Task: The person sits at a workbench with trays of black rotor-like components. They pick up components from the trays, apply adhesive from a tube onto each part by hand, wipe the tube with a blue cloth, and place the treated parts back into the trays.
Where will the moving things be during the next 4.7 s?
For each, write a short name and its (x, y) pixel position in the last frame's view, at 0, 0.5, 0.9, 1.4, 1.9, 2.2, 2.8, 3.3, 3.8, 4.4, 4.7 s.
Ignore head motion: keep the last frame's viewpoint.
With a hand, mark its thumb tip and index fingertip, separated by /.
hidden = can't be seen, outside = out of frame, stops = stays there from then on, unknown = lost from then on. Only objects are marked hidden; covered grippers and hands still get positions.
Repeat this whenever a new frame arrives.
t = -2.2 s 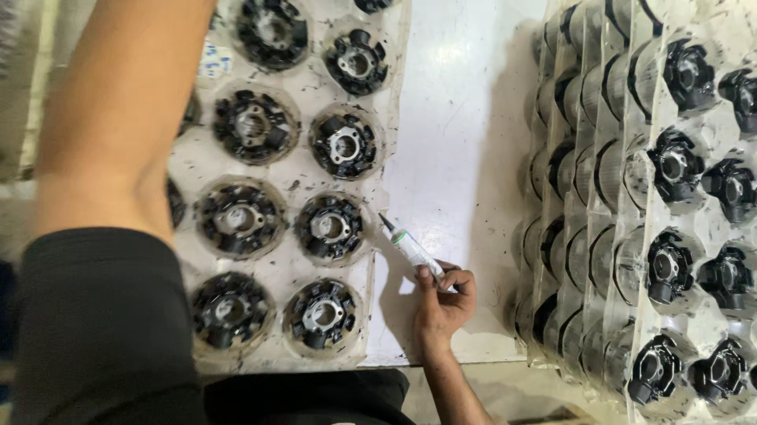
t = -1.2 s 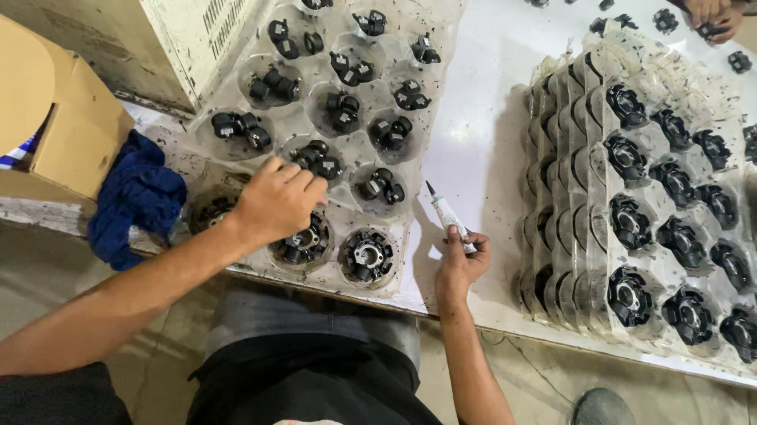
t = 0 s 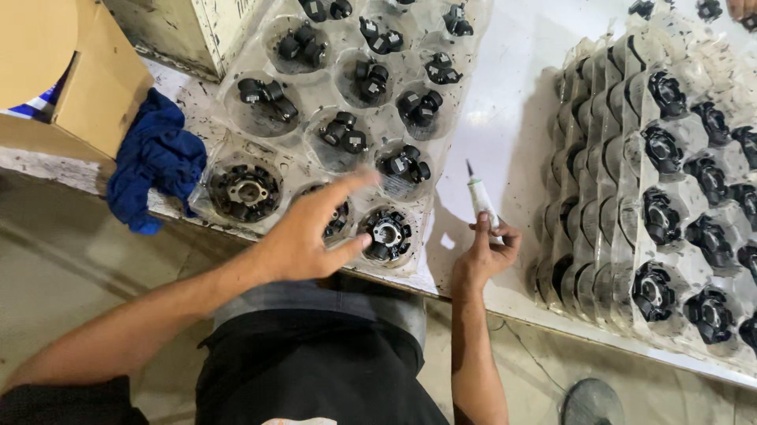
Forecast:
white adhesive tube: (483, 204) (393, 247) (357, 268) (327, 263) (180, 189) (166, 177) (163, 156) stops
clear plastic tray of small black parts: (361, 68) (361, 68) (361, 68) (361, 68) (361, 68) (361, 68) (361, 68) (368, 47) (369, 51) (446, 25) (623, 53)
bunch of small black coil parts: (405, 164) (405, 164) (405, 164) (405, 164) (405, 164) (405, 164) (405, 164) (389, 182) (384, 191) (404, 181) (528, 233)
bunch of small black coil parts: (420, 106) (420, 106) (420, 106) (420, 106) (420, 106) (420, 106) (420, 106) (407, 118) (409, 124) (466, 107) (607, 163)
bunch of small black coil parts: (343, 132) (343, 132) (343, 132) (343, 132) (343, 132) (343, 132) (343, 132) (325, 155) (321, 166) (341, 125) (476, 157)
bunch of small black coil parts: (267, 97) (267, 97) (267, 97) (267, 97) (267, 97) (267, 97) (267, 97) (255, 117) (252, 126) (280, 50) (442, 52)
bunch of small black coil parts: (302, 45) (302, 45) (302, 45) (302, 45) (302, 45) (302, 45) (302, 45) (293, 54) (289, 65) (357, 16) (521, 19)
bunch of small black coil parts: (370, 78) (370, 78) (370, 78) (370, 78) (370, 78) (370, 78) (370, 78) (358, 87) (359, 91) (427, 54) (592, 88)
bunch of small black coil parts: (381, 35) (381, 35) (381, 35) (381, 35) (381, 35) (381, 35) (381, 35) (374, 40) (373, 47) (460, 22) (630, 49)
bunch of small black coil parts: (441, 68) (441, 68) (441, 68) (441, 68) (441, 68) (441, 68) (441, 68) (433, 71) (431, 78) (508, 72) (655, 132)
left hand: (364, 245)/(368, 176) (380, 286)/(375, 270) (369, 282)/(360, 275) (337, 265)/(330, 265) (198, 191)/(167, 197) (165, 173)/(141, 185) (194, 189)/(168, 198) (256, 200)/(225, 195) (272, 213)/(234, 200) (259, 169)/(220, 143) (388, 180)/(368, 147)
right hand: (485, 218)/(494, 232) (410, 265)/(428, 276) (378, 280)/(398, 286) (378, 282)/(390, 281) (414, 277)/(423, 278) (439, 271)/(449, 272) (502, 228)/(514, 222) (465, 19)/(467, 4) (440, 19)/(446, 10) (523, 34)/(527, 6) (694, 83)/(706, 65)

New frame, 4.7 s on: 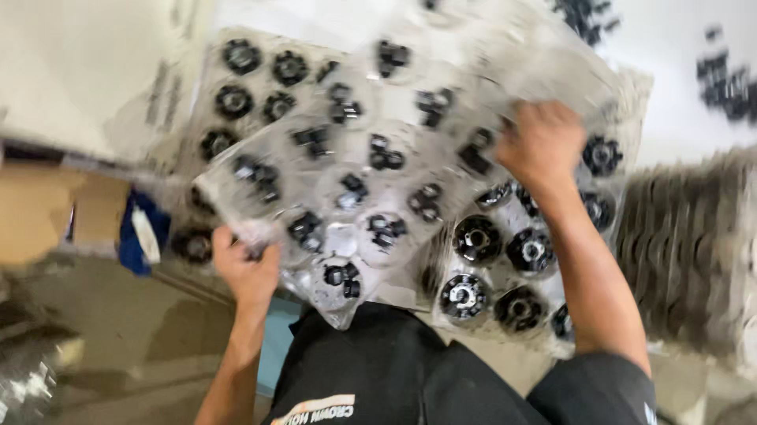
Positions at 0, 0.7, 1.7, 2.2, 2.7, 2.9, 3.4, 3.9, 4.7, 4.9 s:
clear plastic tray of small black parts: (388, 151) (486, 216) (536, 232) (537, 248) (531, 232) (539, 227) (544, 227) (550, 249) stops
bunch of small black coil parts: (342, 279) (449, 333) (545, 320) (548, 312) (545, 308) (537, 314) (602, 355) outside outside outside
bunch of small black coil parts: (386, 230) (489, 289) (585, 290) (593, 281) (598, 268) (607, 273) (628, 278) (673, 298) (556, 251) (553, 254)
bunch of small black coil parts: (305, 231) (414, 288) (497, 310) (499, 301) (489, 292) (491, 292) (488, 292) (492, 294) (508, 304) (506, 306)
bunch of small black coil parts: (257, 178) (365, 244) (438, 302) (447, 292) (435, 279) (439, 279) (439, 280) (460, 289) stops
bunch of small black coil parts: (312, 141) (412, 210) (464, 250) (474, 240) (465, 223) stops
bunch of small black coil parts: (351, 190) (455, 250) (525, 265) (534, 256) (526, 242) (531, 242) (533, 244) (539, 246) stops
bunch of small black coil parts: (386, 152) (480, 212) (531, 220) (543, 214) (538, 199) (542, 199) (545, 200) (550, 204) stops
bunch of small black coil parts: (425, 202) (520, 250) (581, 229) (586, 220) (589, 211) (591, 210) (596, 212) stops
left hand: (269, 242)/(246, 227) (390, 303)/(365, 287) (454, 309)/(439, 299) (467, 337)/(450, 320) (467, 340)/(469, 331) (470, 337)/(469, 325) (466, 337)/(451, 319) (475, 358)/(465, 355) (519, 326)/(532, 305) (515, 327)/(528, 305)
right hand: (511, 130)/(514, 116) (598, 164)/(605, 152) (599, 324)/(609, 319) (565, 340)/(575, 314) (547, 339)/(548, 305) (544, 341)/(537, 315) (619, 388)/(621, 361) outside (541, 263)/(552, 243) (543, 267)/(549, 247)

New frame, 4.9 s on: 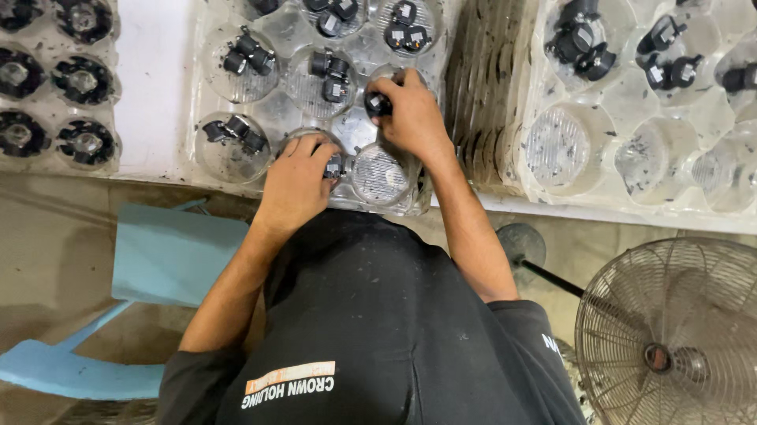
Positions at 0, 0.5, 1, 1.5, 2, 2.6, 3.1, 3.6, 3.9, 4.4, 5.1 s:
bunch of small black coil parts: (382, 99) (388, 136) (564, 140) stops
bunch of small black coil parts: (328, 163) (321, 163) (390, 154) (533, 154) (657, 154) stops
bunch of small black coil parts: (234, 132) (234, 132) (234, 132) (234, 132) (234, 132) (259, 143) (267, 145) (252, 152) (238, 148) (480, 124) (687, 163)
bunch of small black coil parts: (247, 54) (247, 54) (247, 54) (247, 54) (247, 54) (247, 54) (250, 72) (298, 91) (680, 166) (728, 167) (728, 167)
left hand: (331, 183)/(337, 154) (313, 178)/(334, 157) (378, 166)/(422, 151) (650, 177)/(679, 163) (269, 128)/(227, 96) (267, 161)/(260, 128) (266, 160)/(276, 144) (251, 161)/(264, 145) (233, 155)/(255, 131) (463, 112)/(515, 104) outside
right hand: (376, 118)/(374, 89) (394, 155)/(391, 121) (622, 192)/(668, 166) (628, 269)/(648, 275) (367, 225)/(370, 193) (273, 91)/(259, 52) (260, 79)/(243, 67) (324, 106)/(293, 87) (668, 191)/(693, 156) (756, 232)/outside (609, 265)/(635, 259)

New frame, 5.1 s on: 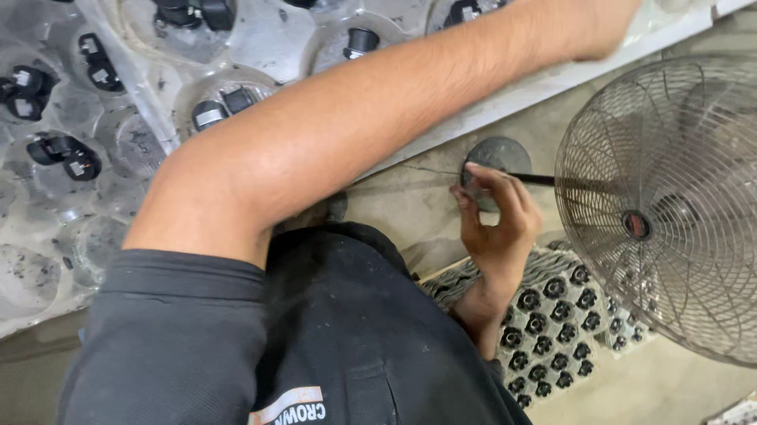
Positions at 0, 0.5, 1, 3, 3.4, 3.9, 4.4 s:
bunch of small black coil parts: (403, 52) outside stops
bunch of small black coil parts: (24, 92) (24, 92) (24, 92) (24, 92) (24, 92) (86, 54) (89, 56)
left hand: (591, 52)/(628, 28) (44, 113)/(3, 61) outside (19, 342)/(25, 377) (47, 288)/(63, 298) (71, 282)/(83, 298) (80, 277)/(84, 299)
right hand: (460, 185)/(474, 169) (283, 266)/(268, 243) (153, 208)/(125, 173) outside (149, 34)/outside (99, 83)/(72, 33) (85, 75)/(75, 51)

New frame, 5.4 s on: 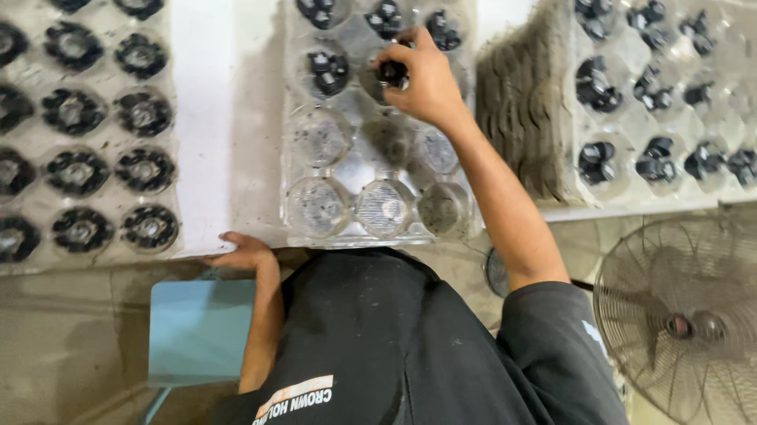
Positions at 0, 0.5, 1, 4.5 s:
bunch of small black coil parts: (394, 71) (622, 162) hidden hidden
left hand: (210, 230)/(183, 257) (203, 231)/(185, 247) (185, 250)/(182, 236) (315, 243)/(308, 230)
right hand: (391, 89)/(380, 64) (601, 190)/(614, 158) (727, 154)/(743, 147) unknown

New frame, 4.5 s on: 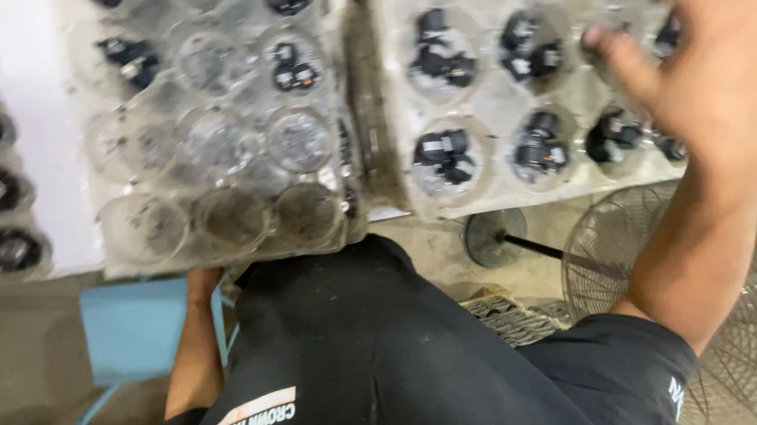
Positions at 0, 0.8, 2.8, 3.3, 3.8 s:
bunch of small black coil parts: (292, 67) (298, 50) hidden hidden hidden
left hand: (228, 239)/(221, 225) (174, 269)/(163, 268) (233, 278)/(219, 276) (200, 251)/(187, 249) (187, 292)/(175, 292)

